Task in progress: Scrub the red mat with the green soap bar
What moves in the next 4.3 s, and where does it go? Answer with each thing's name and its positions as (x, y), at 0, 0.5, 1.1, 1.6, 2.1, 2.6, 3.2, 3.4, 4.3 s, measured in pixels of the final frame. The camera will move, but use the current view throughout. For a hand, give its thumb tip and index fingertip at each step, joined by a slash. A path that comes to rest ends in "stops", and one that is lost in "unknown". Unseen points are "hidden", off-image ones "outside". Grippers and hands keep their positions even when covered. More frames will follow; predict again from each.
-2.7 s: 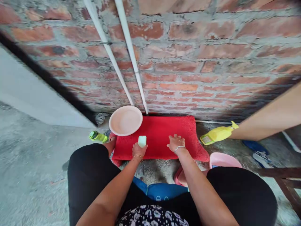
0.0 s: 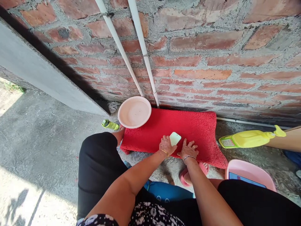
pale green soap bar: (174, 139) (174, 135) (175, 123) (157, 113) (166, 113) (183, 117) (165, 119) (182, 127) (168, 124)
left hand: (176, 146)/(169, 138) (175, 141)/(168, 134) (178, 129)/(171, 123) (162, 117)/(155, 115) (170, 117)/(162, 114) (186, 122)/(178, 117) (170, 123)/(162, 120) (183, 132)/(176, 126) (171, 129)/(164, 125)

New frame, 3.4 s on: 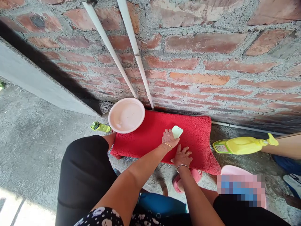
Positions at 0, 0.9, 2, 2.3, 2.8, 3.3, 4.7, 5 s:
pale green soap bar: (177, 132) (162, 128) (168, 140) (152, 135) (161, 146) (151, 150) (169, 153) (148, 136)
left hand: (178, 138)/(170, 131) (165, 134)/(158, 129) (170, 147)/(163, 139) (156, 142)/(149, 137) (163, 154)/(156, 146) (153, 158)/(147, 152) (169, 161)/(163, 151) (152, 142)/(145, 138)

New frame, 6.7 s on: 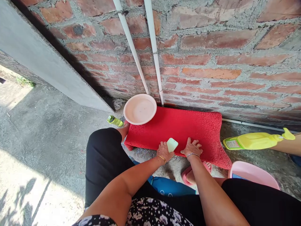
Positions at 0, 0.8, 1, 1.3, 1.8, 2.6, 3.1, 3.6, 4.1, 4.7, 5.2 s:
pale green soap bar: (172, 145) (171, 146) (153, 137) (166, 146) (157, 141) (166, 134) (170, 129) (180, 135) (185, 148) (167, 152) (169, 153)
left hand: (172, 152)/(166, 144) (172, 153)/(166, 146) (158, 143)/(151, 140) (167, 154)/(162, 147) (161, 147)/(155, 142) (169, 140)/(162, 135) (175, 135)/(167, 130) (183, 142)/(175, 136) (183, 155)/(178, 146) (162, 158)/(165, 147) (165, 157)/(170, 146)
right hand: (182, 151)/(190, 138) (181, 151)/(190, 138) (182, 150)/(190, 139) (182, 150)/(190, 138) (181, 151)/(189, 138) (190, 150)/(200, 142) (188, 149)/(200, 142) (189, 149)/(200, 142) (192, 150)/(200, 142) (170, 160)/(168, 143) (168, 158)/(171, 150)

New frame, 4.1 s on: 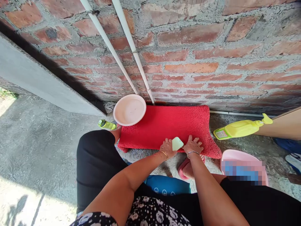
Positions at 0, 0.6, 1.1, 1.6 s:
pale green soap bar: (177, 144) (160, 149) (162, 150) hidden
left hand: (176, 151)/(170, 142) (155, 156)/(158, 145) (157, 155)/(162, 144) (148, 142)/(141, 129)
right hand: (184, 145)/(191, 136) (163, 158)/(160, 141) (161, 156)/(164, 147) unknown

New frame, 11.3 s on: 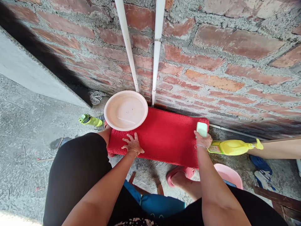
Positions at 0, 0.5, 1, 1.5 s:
pale green soap bar: (202, 130) (197, 124) (164, 123) (183, 126)
right hand: (192, 130)/(201, 131) (192, 128)/(201, 127) (162, 130)/(170, 123) (176, 128)/(185, 125)

